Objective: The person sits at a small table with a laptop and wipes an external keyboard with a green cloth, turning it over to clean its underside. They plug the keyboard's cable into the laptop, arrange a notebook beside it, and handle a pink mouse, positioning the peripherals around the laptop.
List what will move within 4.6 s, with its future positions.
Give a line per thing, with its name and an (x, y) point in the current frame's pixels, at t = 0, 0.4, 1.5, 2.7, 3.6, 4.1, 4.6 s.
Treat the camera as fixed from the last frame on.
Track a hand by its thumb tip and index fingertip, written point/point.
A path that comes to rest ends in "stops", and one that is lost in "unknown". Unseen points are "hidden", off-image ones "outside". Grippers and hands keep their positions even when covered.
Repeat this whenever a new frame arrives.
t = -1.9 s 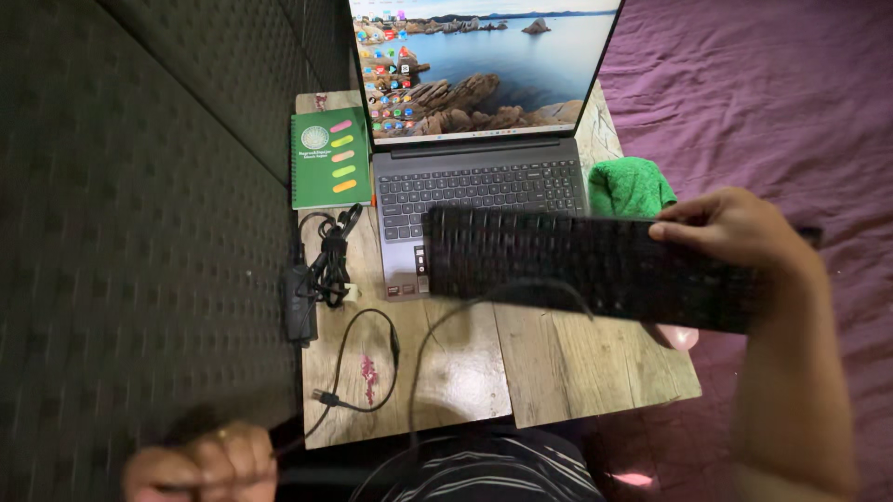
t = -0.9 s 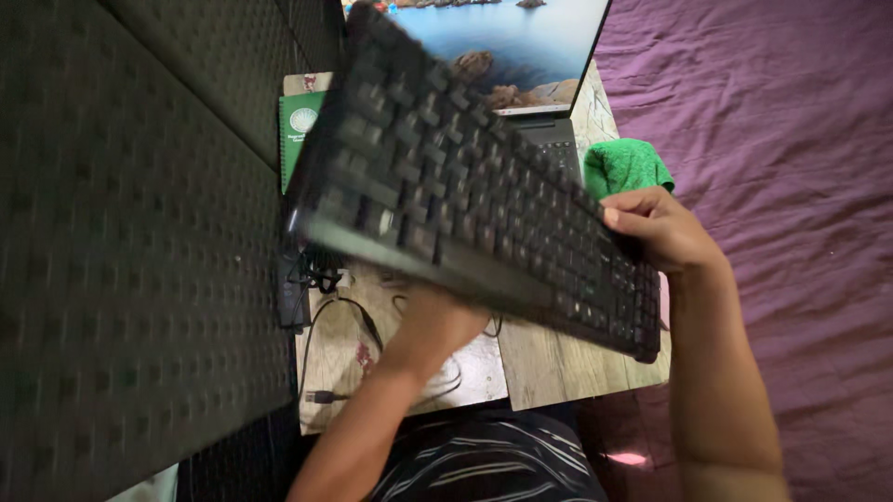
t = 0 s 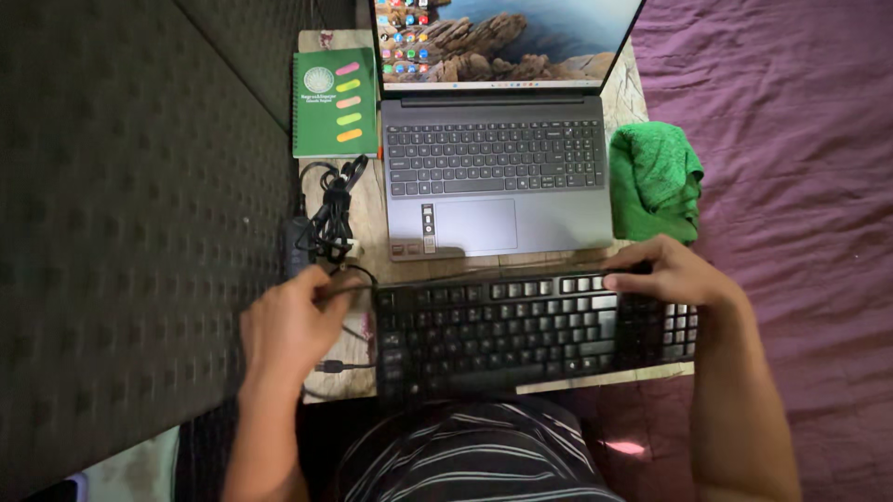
black wired keyboard: (541, 332) (521, 329) (529, 328) (537, 333) (538, 334) (574, 328) (506, 325)
left hand: (350, 291)/(333, 289) (351, 274)/(341, 274) (338, 361)/(332, 312) (350, 323)/(362, 337) (374, 305)/(368, 269) (374, 332)/(367, 275) (345, 304)/(287, 259)
right hand: (609, 284)/(599, 272) (569, 288)/(567, 277) (579, 288)/(571, 276) (610, 299)/(601, 240) (589, 298)/(597, 273) (617, 288)/(626, 274) (559, 290)/(574, 273)

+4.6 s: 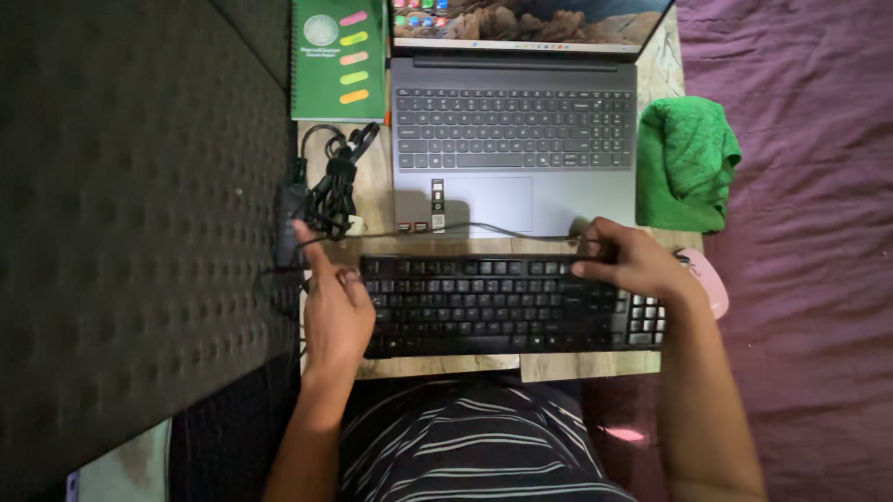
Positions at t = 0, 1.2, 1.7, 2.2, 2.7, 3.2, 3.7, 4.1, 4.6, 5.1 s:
green cloth: (685, 165) (716, 144) (581, 283) (562, 309) (458, 320) (590, 316) (530, 315) (605, 315) (625, 310) (583, 314)
left hand: (351, 273)/(290, 223) (353, 262)/(359, 256) (355, 278)/(365, 259) (361, 284)/(398, 277) (361, 285)/(404, 276) (367, 279)/(403, 264) (366, 280)/(398, 268) (365, 277)/(397, 264) stops
right hand: (575, 272)/(593, 255) (709, 154)/(744, 122) (536, 347)/(582, 291) (508, 332)/(530, 275) (439, 361)/(420, 316) (557, 320)/(572, 289) (496, 341)/(501, 289) (558, 311)/(595, 280) (585, 300)/(615, 268) (560, 310)/(579, 280)

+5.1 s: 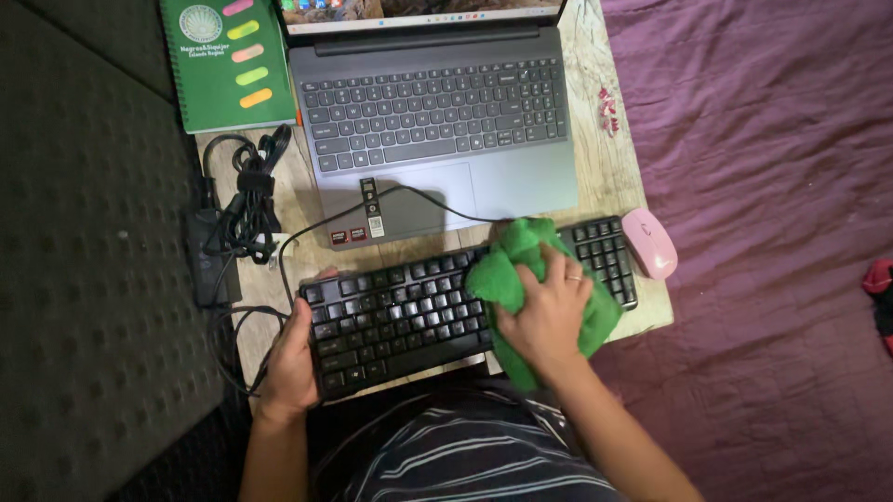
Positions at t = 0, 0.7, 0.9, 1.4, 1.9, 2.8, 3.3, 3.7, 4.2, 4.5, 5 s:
green cloth: (540, 297) (402, 332) (485, 309) (502, 326) (502, 326) (620, 286) (393, 339) (615, 284) (375, 341) (578, 286) (394, 330)
pink mouse: (649, 243) (649, 243) (649, 243) (644, 236) (609, 138) (588, 143) stops
left hand: (301, 301)/(335, 276) (291, 302)/(333, 278) (291, 303)/(328, 279) (302, 304)/(335, 281) (297, 301)/(333, 276) (290, 301)/(327, 277) (285, 302)/(328, 290) (289, 299)/(329, 279) (264, 299)/(314, 284) (259, 302)/(325, 276) (254, 305)/(320, 282)
right hand: (516, 299)/(530, 266) (385, 391)/(354, 343) (447, 355)/(435, 286) (635, 251)/(650, 217) (592, 158)/(620, 126) (598, 266)/(626, 228) (347, 382)/(333, 315) (587, 274)/(606, 228) (323, 386)/(306, 328) (543, 287)/(560, 244) (343, 375)/(318, 315)

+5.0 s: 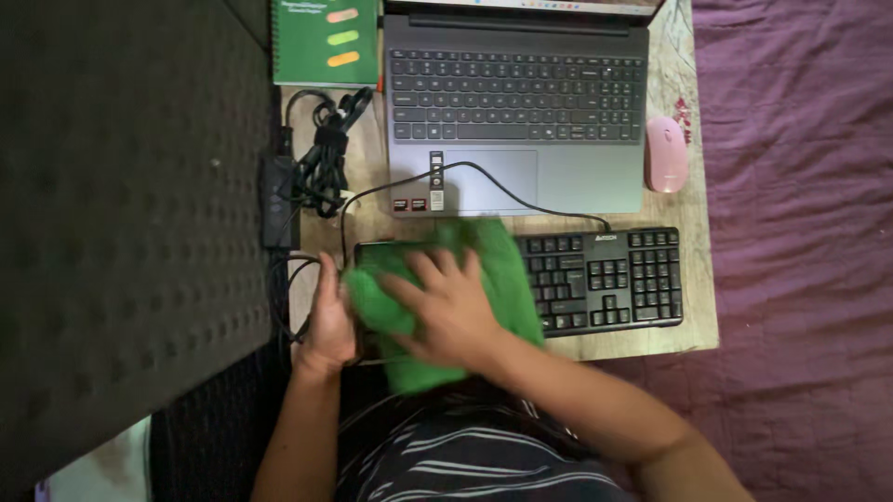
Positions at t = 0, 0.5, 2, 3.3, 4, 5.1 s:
black wired keyboard: (522, 290) (524, 287) (506, 288) (578, 305) (563, 295) (561, 294)
green cloth: (446, 304) (436, 317) (671, 282) (752, 367) (745, 372) (746, 378)
left hand: (322, 255)/(384, 245) (315, 257)/(385, 255) (341, 254)/(387, 241) (408, 340)/(413, 287) (400, 314)/(400, 270) (369, 265)/(357, 255)
right hand: (395, 336)/(383, 274) (399, 351)/(376, 305) (665, 242)/(687, 226) (770, 291)/(760, 285) (754, 333)/(739, 325) (753, 323)/(739, 314)

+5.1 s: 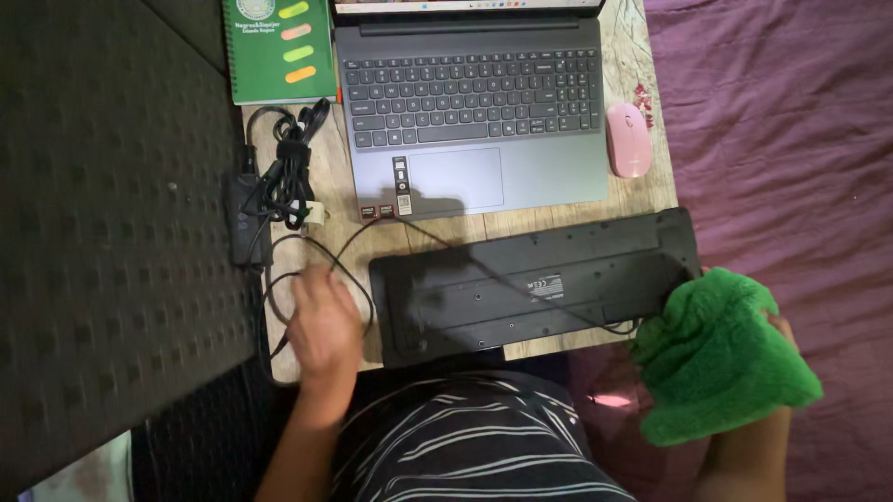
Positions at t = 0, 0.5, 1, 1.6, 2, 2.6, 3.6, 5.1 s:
black wired keyboard: (537, 287) (518, 285) (518, 281) (515, 292) (508, 295) (510, 304) (508, 298) (493, 301)
green cloth: (723, 354) (713, 360) (649, 278) (655, 282) (546, 299) (648, 286) (480, 310) (555, 303)
left hand: (334, 276)/(322, 267) (373, 314)/(362, 315) (378, 335)/(367, 323) (366, 304)/(363, 298) (341, 302)/(359, 283) (345, 302)/(358, 282) (346, 310)/(354, 287) (336, 299)/(356, 281)
right hand: (723, 299)/(711, 292) (733, 299)/(719, 290) (657, 256)/(681, 237) (636, 259)/(671, 230) (499, 296)/(516, 260) (626, 253)/(662, 230) (428, 310)/(457, 267) (513, 300)/(539, 271)

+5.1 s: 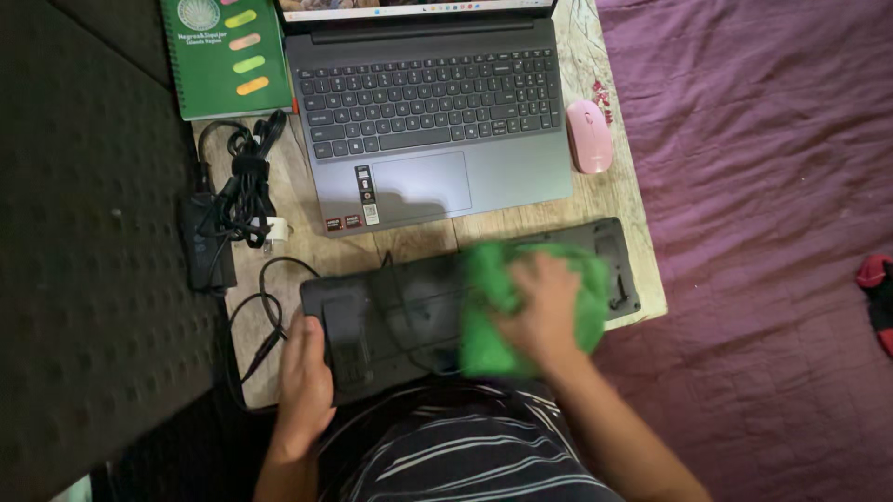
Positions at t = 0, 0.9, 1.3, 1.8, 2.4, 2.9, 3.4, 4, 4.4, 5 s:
green cloth: (532, 307) (614, 292) (624, 300) (505, 306) (390, 336) (379, 323) (439, 344) (400, 354) (610, 288) (455, 319)
left hand: (309, 321)/(329, 301) (295, 322)/(324, 302) (291, 326)/(322, 306) (287, 323)/(324, 307) (239, 341)/(317, 295) (226, 342)/(323, 294) (257, 324)/(319, 287) (257, 327)/(315, 293) (273, 325)/(306, 290) (281, 320)/(308, 290)
right hand: (490, 307)/(513, 277) (596, 278)/(613, 252) (607, 271)/(632, 251) (460, 302)/(470, 260) (341, 361)/(319, 311) (345, 350)/(313, 297) (403, 389)/(387, 344) (366, 415)/(341, 368) (626, 261)/(626, 230) (401, 334)/(408, 283)

